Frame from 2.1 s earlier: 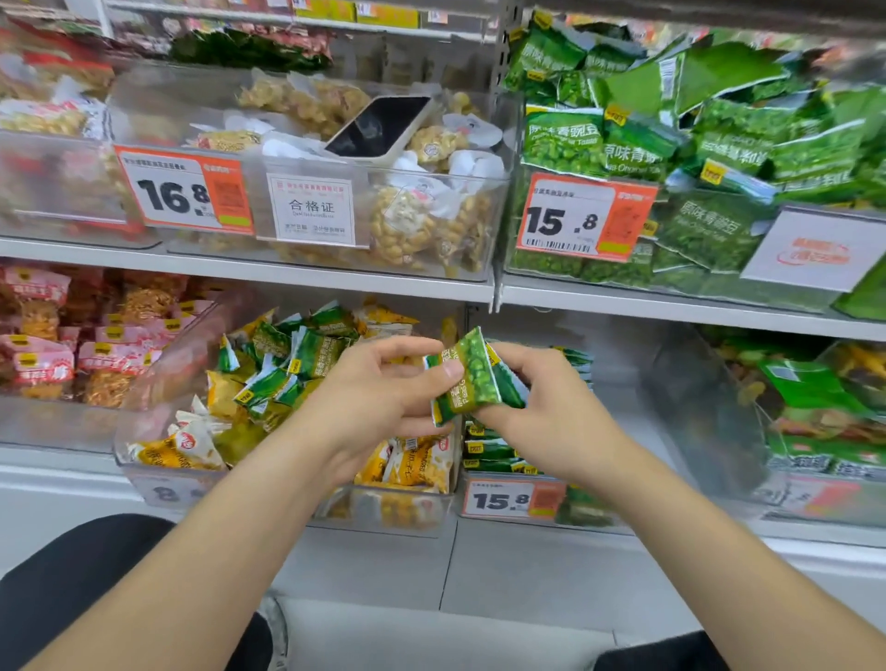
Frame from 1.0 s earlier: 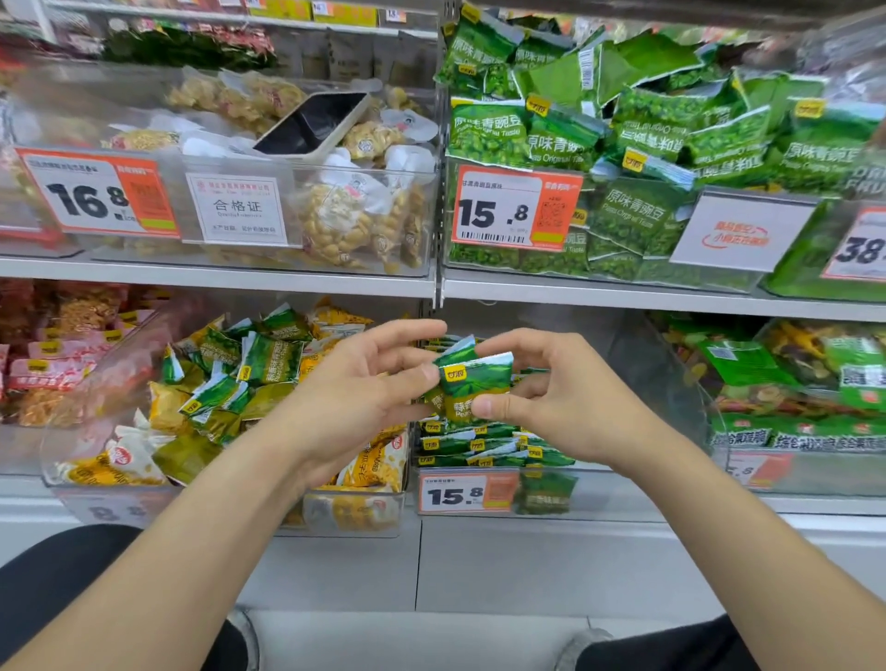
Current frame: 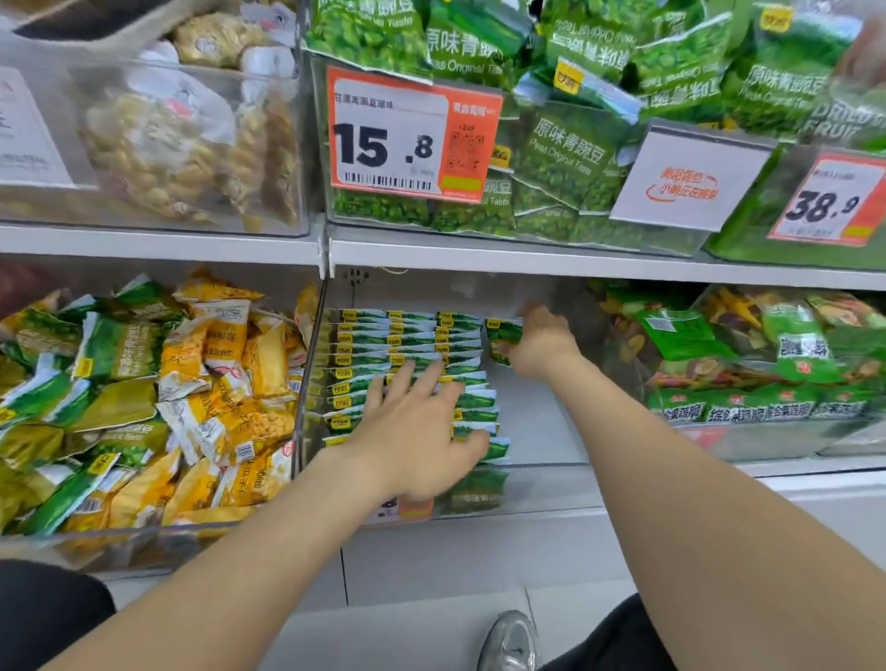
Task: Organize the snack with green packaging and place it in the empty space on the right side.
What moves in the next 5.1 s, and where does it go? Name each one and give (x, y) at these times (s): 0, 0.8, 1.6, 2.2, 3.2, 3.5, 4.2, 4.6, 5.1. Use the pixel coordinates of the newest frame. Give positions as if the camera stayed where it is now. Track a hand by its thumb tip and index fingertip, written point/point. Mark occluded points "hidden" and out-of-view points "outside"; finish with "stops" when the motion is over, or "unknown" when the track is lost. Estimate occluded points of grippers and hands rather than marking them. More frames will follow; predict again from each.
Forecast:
small green pea packet: (504, 339) (497, 334) (478, 327) hidden hidden hidden hidden hidden hidden
small green pea packet: (504, 332) (497, 325) (478, 321) hidden hidden hidden hidden hidden hidden
small green pea packet: hidden hidden hidden (38, 350) (96, 326) (144, 324) (259, 314) (282, 337) (318, 360)
small green pea packet: hidden hidden hidden hidden (47, 380) (74, 371) (204, 359) (241, 346) (314, 357)
left hand: (485, 426)/(465, 379) (476, 433)/(451, 388) (454, 423)/(439, 418) (178, 387)/(190, 367) (77, 374)/(15, 393) (102, 374)/(100, 368) (204, 337)/(190, 307) (221, 315)/(262, 312) (326, 429)/(333, 327)
right hand: (502, 345)/(523, 317) (498, 346)/(510, 333) (499, 349)/(498, 345) (224, 336)/(226, 357) (116, 310)/(102, 303) (106, 357)/(136, 318) (231, 325)/(250, 316) (259, 358)/(279, 327) (316, 390)/(330, 355)

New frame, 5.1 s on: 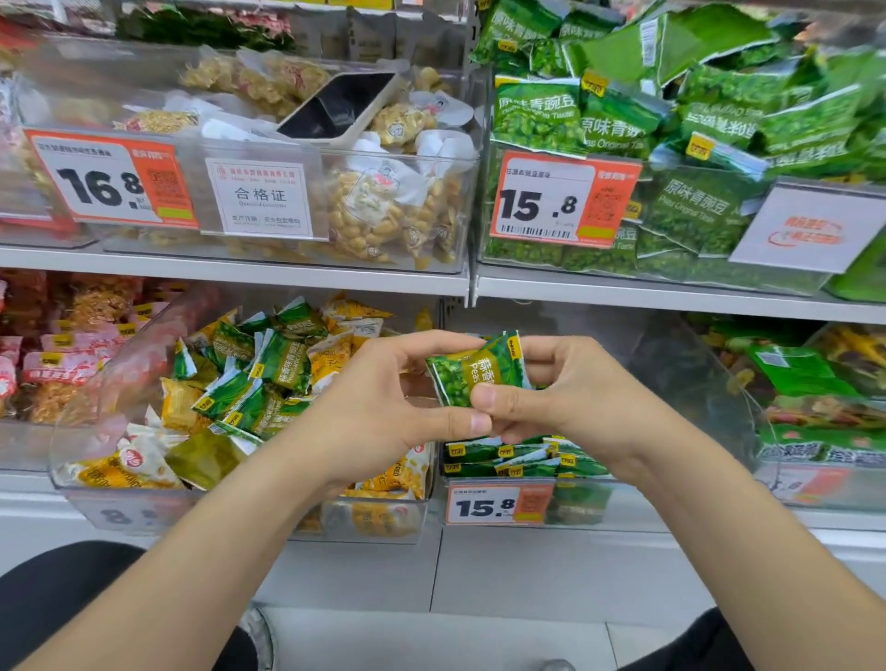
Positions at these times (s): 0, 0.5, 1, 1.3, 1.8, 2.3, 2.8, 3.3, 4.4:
small green pea packet: (480, 374) (631, 376) (597, 382) (596, 372) (590, 378) (585, 366) hidden hidden hidden
small green pea packet: (471, 371) (617, 372) (595, 377) (595, 367) (589, 371) (584, 360) hidden hidden hidden
bunch of small green pea packets: hidden hidden hidden hidden hidden hidden hidden (247, 448) (321, 377)
left hand: (483, 430)/(484, 348) (528, 405)/(553, 382) (584, 447)/(579, 417) (583, 449)/(580, 418) (580, 448)/(579, 421) (577, 448)/(576, 438) (307, 399)/(340, 393) (203, 476)/(222, 417) (290, 374)/(316, 341)
right hand: (478, 397)/(476, 370) (608, 389)/(632, 369) (587, 403)/(599, 375) (582, 396)/(611, 358) (599, 387)/(610, 373) (597, 382)/(607, 369) (390, 384)/(363, 392) (253, 473)/(274, 442) (346, 365)/(329, 360)

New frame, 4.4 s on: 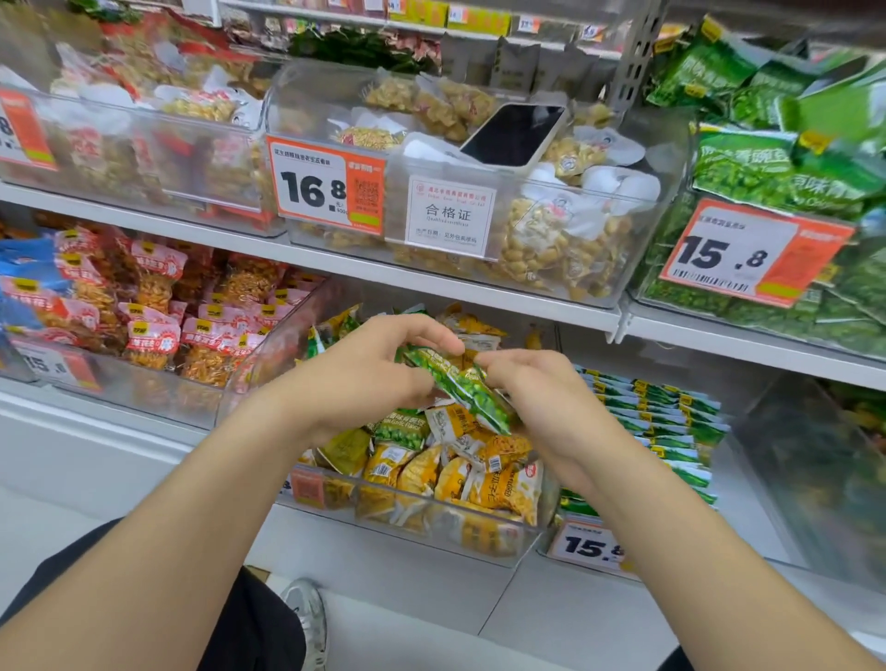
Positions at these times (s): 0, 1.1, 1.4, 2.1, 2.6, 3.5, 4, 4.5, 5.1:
bunch of small green pea packets: (460, 387) (553, 407) (664, 410) (713, 452) (700, 447) hidden hidden hidden hidden
small green pea packet: hidden hidden hidden hidden hidden hidden (385, 355) (389, 357) (454, 371)
small green pea packet: hidden hidden hidden hidden hidden hidden hidden (348, 379) (397, 375)
left hand: (435, 381)/(465, 354) (558, 423)/(569, 382) (618, 411)/(633, 391) (692, 500)/(672, 477) (694, 501)/(672, 482) (439, 393)/(428, 379) (327, 355)/(334, 345) (304, 349)/(328, 340) (408, 350)/(401, 351)
right hand: (482, 380)/(464, 372) (546, 445)/(540, 372) (651, 435)/(653, 400) (708, 481)/(712, 432) (699, 461)/(728, 423) (486, 406)/(457, 409) (407, 375)/(399, 324) (392, 364)/(397, 338) (443, 365)/(454, 337)

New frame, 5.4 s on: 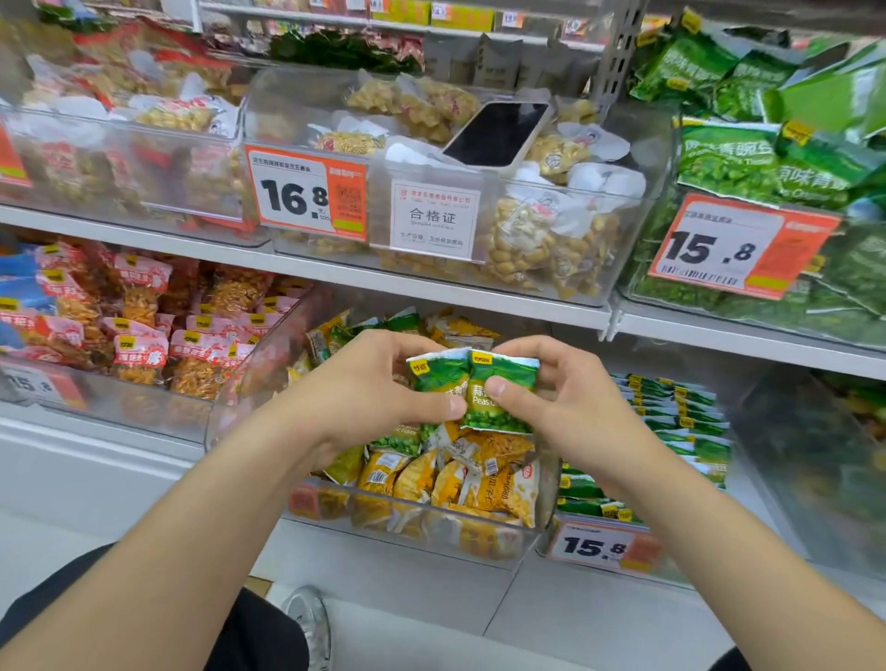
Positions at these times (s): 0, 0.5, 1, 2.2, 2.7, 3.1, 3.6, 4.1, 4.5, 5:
small green pea packet: (500, 392) (505, 394) (567, 387) (724, 461) (715, 460) hidden hidden hidden hidden hidden
small green pea packet: (439, 380) (483, 371) (557, 372) (721, 453) (713, 450) hidden hidden hidden hidden hidden
small green pea packet: hidden hidden hidden (399, 430) (399, 430) (399, 430) (399, 430) (399, 428) (422, 410) (493, 389)
small green pea packet: hidden hidden hidden hidden hidden hidden hidden (373, 379) (393, 379) (447, 376)
left hand: (468, 408)/(468, 378) (500, 367)/(512, 372) (571, 440)/(538, 371) (700, 500)/(672, 493) (693, 498)/(666, 490) (632, 422)/(613, 431) (361, 405)/(359, 394) (360, 407)/(357, 395) (384, 375)/(384, 363) (452, 368)/(457, 363)
right hand: (491, 382)/(494, 358) (497, 390)/(510, 353) (549, 418)/(555, 379) (717, 487)/(751, 455) (717, 482)/(749, 438) (660, 428)/(625, 431) (438, 414)/(404, 416) (396, 449)/(410, 407) (421, 436)/(449, 428) (485, 417)/(482, 388)

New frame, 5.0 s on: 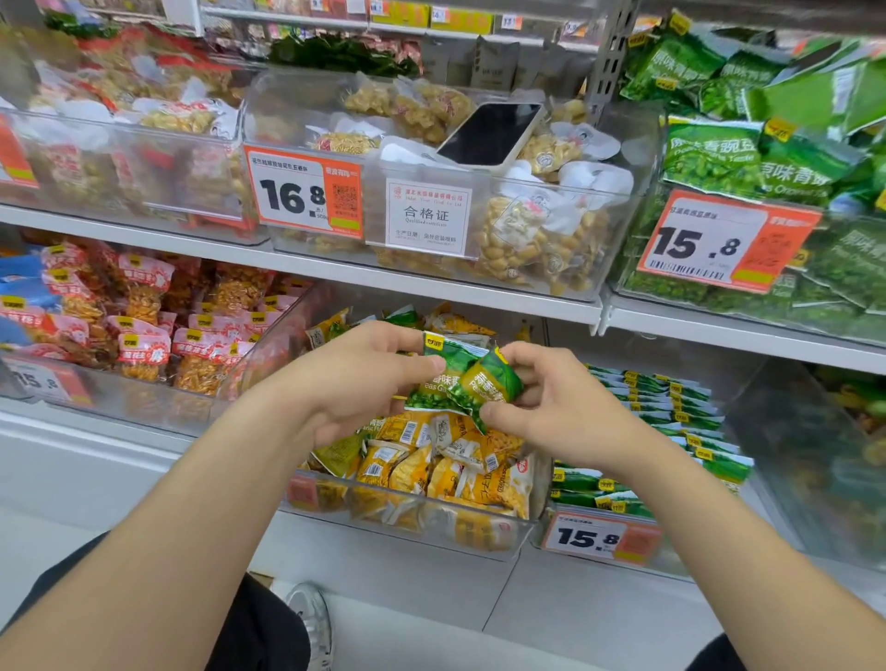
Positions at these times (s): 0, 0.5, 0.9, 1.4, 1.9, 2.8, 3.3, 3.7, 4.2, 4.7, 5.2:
small green pea packet: (487, 383) (507, 381) (519, 384) (635, 416) (760, 434) (716, 490) (720, 489) hidden hidden hidden hidden
small green pea packet: (443, 371) (485, 363) (514, 375) (632, 406) (750, 415) (713, 481) (717, 479) hidden hidden hidden hidden
small green pea packet: hidden hidden hidden hidden (334, 446) (334, 446) (334, 446) (334, 446) (334, 446) (335, 446) (443, 345)
small green pea packet: hidden hidden hidden hidden hidden hidden hidden (375, 403) (360, 375) (352, 381) (382, 376)
left hand: (447, 362)/(452, 358) (515, 408)/(488, 357) (521, 404)/(516, 368) (643, 458)/(618, 407) (683, 449)/(687, 429) (728, 544)/(679, 495) (719, 532)/(678, 494) (542, 392)/(537, 402) (347, 390)/(343, 376) (341, 391)/(327, 382) (389, 343)/(390, 359)
right hand: (480, 410)/(477, 382) (485, 411)/(510, 381) (514, 412)/(528, 365) (619, 461)/(607, 433) (752, 436)/(748, 403) (703, 513)/(719, 471) (734, 498)/(740, 449) (606, 404)/(560, 404) (370, 443)/(376, 448) (336, 466)/(372, 437) (409, 363)/(449, 344)

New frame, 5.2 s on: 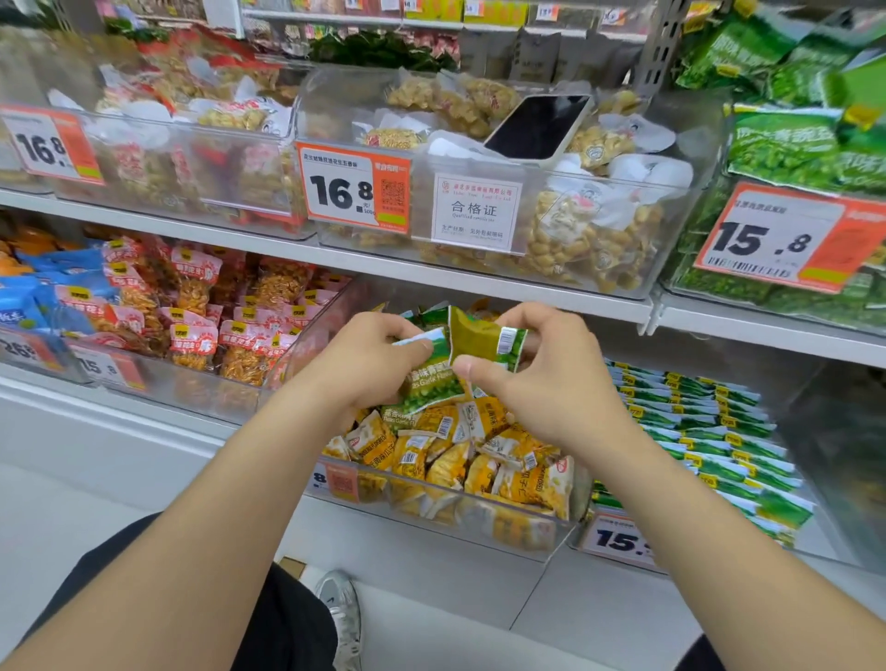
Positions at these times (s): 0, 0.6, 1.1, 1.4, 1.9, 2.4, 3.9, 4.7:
small green pea packet: (486, 342) (525, 374) (557, 385) (606, 404) (670, 416) (758, 461) (787, 533) hidden
small green pea packet: (426, 371) (527, 366) (569, 350) (611, 374) (701, 382) (836, 456) (813, 529) hidden
left hand: (430, 338)/(430, 354) (541, 402)/(537, 361) (572, 376)/(562, 356) (607, 405)/(599, 362) (644, 435)/(661, 392) (769, 507)/(735, 435) (768, 516)/(731, 512) (663, 406)/(660, 413)
right hand: (453, 358)/(492, 340) (525, 402)/(540, 318) (568, 388)/(576, 344) (626, 384)/(600, 360) (682, 428)/(693, 358) (766, 494)/(750, 447) (798, 551)/(812, 499) (693, 443)/(658, 434)

